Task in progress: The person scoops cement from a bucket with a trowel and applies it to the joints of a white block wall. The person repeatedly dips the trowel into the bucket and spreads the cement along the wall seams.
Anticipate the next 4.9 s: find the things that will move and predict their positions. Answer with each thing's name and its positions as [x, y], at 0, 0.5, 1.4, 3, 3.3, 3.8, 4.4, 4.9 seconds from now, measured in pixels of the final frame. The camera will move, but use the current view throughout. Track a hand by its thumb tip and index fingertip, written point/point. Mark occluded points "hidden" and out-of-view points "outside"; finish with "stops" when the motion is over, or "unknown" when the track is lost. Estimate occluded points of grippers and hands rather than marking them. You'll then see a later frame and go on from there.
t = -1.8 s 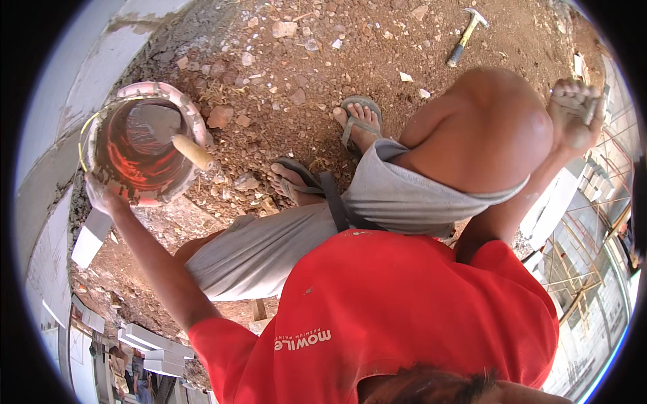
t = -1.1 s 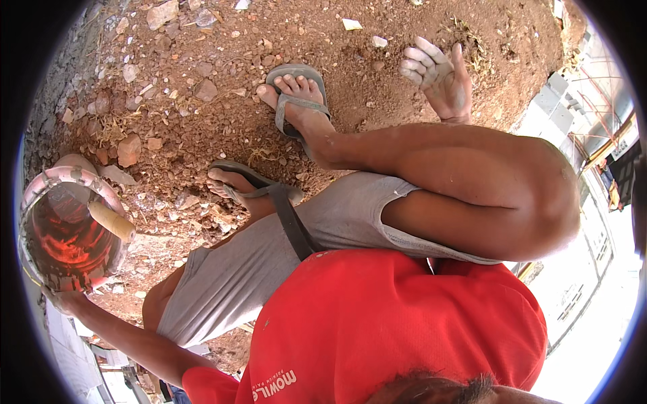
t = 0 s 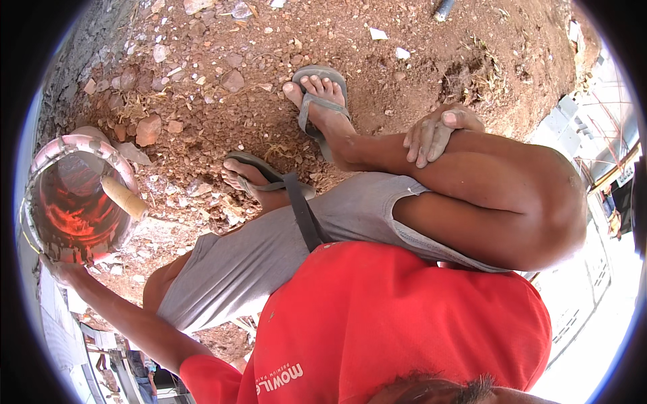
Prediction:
left hand: [45, 253]/[46, 249] [57, 266]/[49, 256] [45, 255]/[50, 253] stops
right hand: [409, 67]/[364, 63] [486, 134]/[432, 97] [464, 57]/[449, 48] [381, 17]/[389, 24] [380, 15]/[379, 17] [385, 12]/[384, 17] [343, 33]/[346, 27] [349, 35]/[337, 30]

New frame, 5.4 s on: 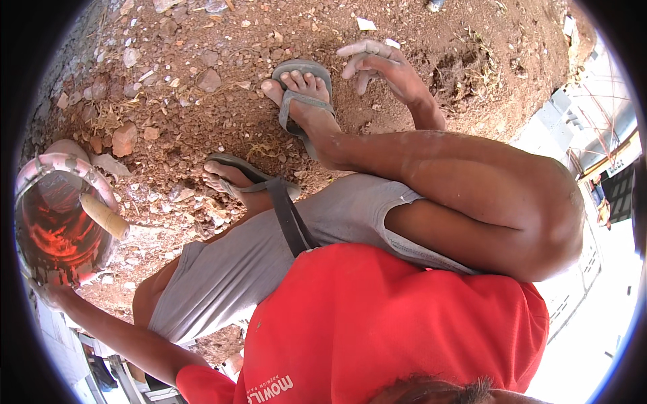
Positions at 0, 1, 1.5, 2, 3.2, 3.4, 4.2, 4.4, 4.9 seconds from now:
orange cement-stained bucket: [64, 218] [63, 217] [62, 215] [63, 211] [63, 210] [62, 211] [64, 206] [65, 202] [66, 188]
wooden-handled trowel: [81, 198] [82, 195] [82, 193] [83, 191] [84, 190] [83, 190] [88, 182] stops
right hand: [363, 58]/[341, 54] [362, 51]/[349, 43] [364, 52]/[350, 45] [362, 54]/[354, 49] [361, 34]/[340, 38] [361, 32]/[340, 31] [354, 29]/[332, 29] [379, 15]/[356, 22] unknown

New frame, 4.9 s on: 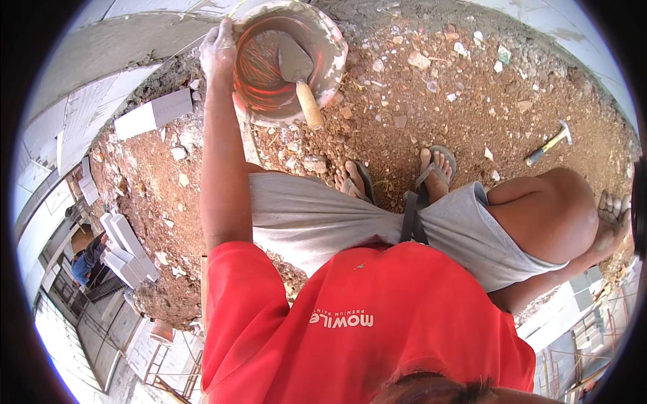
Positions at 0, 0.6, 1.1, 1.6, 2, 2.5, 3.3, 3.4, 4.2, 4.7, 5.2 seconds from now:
orange cement-stained bucket: [287, 63] [315, 52] [342, 46] [334, 45] [332, 68] [292, 26] [260, 53] [261, 55] [274, 7] [259, 54] [286, 44]
wooden-handled trowel: [299, 77] [321, 75] [375, 71] [405, 59] [364, 109] [374, 67] [418, 59] [401, 72] [333, 90] hidden hidden
left hand: [223, 25]/[231, 33] [307, 11]/[302, 24] [352, 3]/[341, 15] [360, 13]/[325, 29] [359, 22]/[324, 43] outside/[201, 5] outside/[203, 28] outside/[201, 30] [169, 9]/[177, 5] [241, 3]/[231, 14] outside/[238, 4]
right hand: [621, 200]/[619, 174] [370, 99]/[384, 80] [379, 90]/[396, 81] [399, 71]/[417, 70] [369, 96]/[370, 101] [432, 105]/[382, 117] [465, 99]/[481, 73] [445, 105]/[462, 85] [390, 132]/[361, 150] unknown

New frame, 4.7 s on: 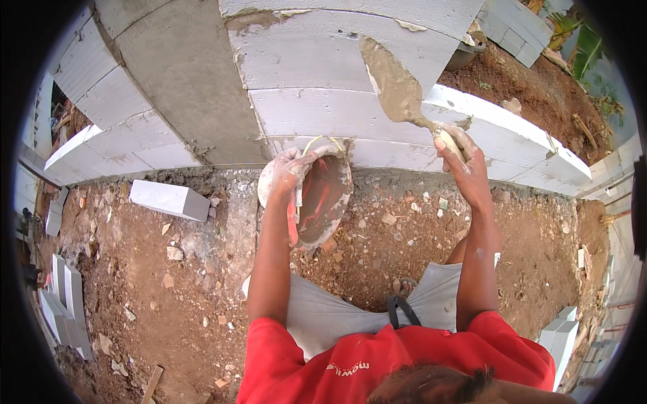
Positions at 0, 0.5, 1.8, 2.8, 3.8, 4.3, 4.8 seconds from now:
orange cement-stained bucket: [311, 194] [331, 192] [323, 195] [326, 195] [318, 192] [299, 185] [303, 187]
wooden-handled trowel: [406, 99] [387, 42] [371, 62] [414, 50] [466, 57] [474, 59] [440, 65]
left hand: [312, 155]/[305, 159] [328, 149]/[313, 155] [326, 149]/[319, 157] [328, 152]/[316, 163] [311, 150]/[305, 156] [289, 144]/[285, 148] [290, 143]/[287, 145]
right hand: [435, 147]/[439, 129] [417, 80]/[425, 62] [409, 78]/[419, 69] [436, 89]/[445, 74] [459, 102]/[471, 95] [471, 106]/[486, 92] [453, 105]/[466, 88]

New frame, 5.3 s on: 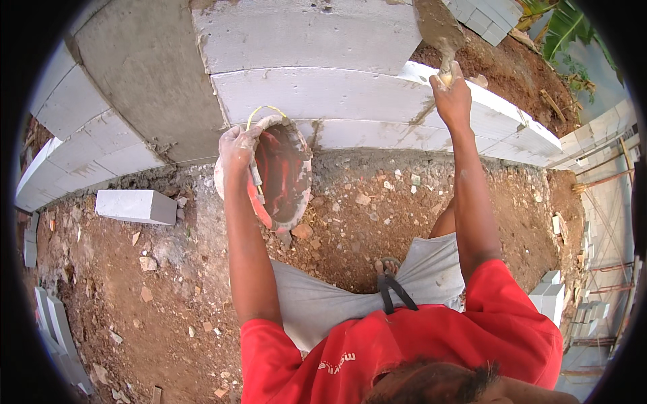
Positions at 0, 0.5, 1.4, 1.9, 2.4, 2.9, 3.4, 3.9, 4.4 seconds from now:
orange cement-stained bucket: [271, 173] [275, 176] [294, 204] [296, 203] [294, 205] [285, 211] [278, 203] [278, 201] [285, 198]
wooden-handled trowel: [443, 34] [444, 37] [335, 196] [316, 203] [294, 209] [269, 223] [284, 213] [380, 110] [378, 30]
left hand: [257, 129]/[254, 131] [261, 129]/[258, 131] [290, 159]/[290, 166] [295, 165]/[290, 170] [287, 169]/[280, 175] [264, 179]/[265, 179] [250, 169]/[248, 169] [250, 164]/[250, 164] [267, 156]/[267, 158]
right hand: [429, 78]/[444, 64] [426, 81]/[440, 64] [363, 217]/[359, 197] [342, 212]/[342, 208] [308, 219]/[306, 217] [281, 226]/[281, 225] [303, 225]/[295, 232] [396, 149]/[398, 136] [396, 70]/[404, 64]

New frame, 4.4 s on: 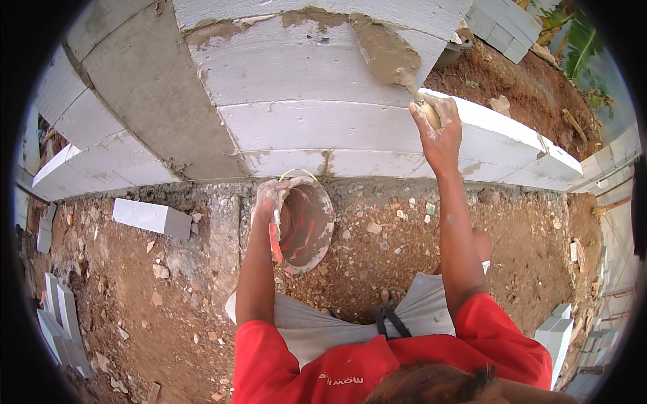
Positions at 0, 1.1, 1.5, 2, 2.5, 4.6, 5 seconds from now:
orange cement-stained bucket: [298, 224] [301, 225] [302, 224] [301, 225] [304, 224] [306, 235] [309, 229]
wooden-handled trowel: [395, 63] [428, 78] [435, 83] [434, 82] [422, 89] [334, 226] [319, 249]
left hand: [283, 181]/[284, 183] [287, 182]/[286, 186] [284, 183]/[288, 184] [279, 183]/[287, 183] [282, 180]/[291, 183] [294, 204]/[297, 200] [314, 203]/[318, 196]
right hand: [413, 109]/[423, 101] [401, 124]/[418, 117] [411, 127]/[425, 121] [435, 119]/[428, 123] [440, 119]/[430, 132] [346, 239]/[353, 229] [320, 251]/[322, 239]

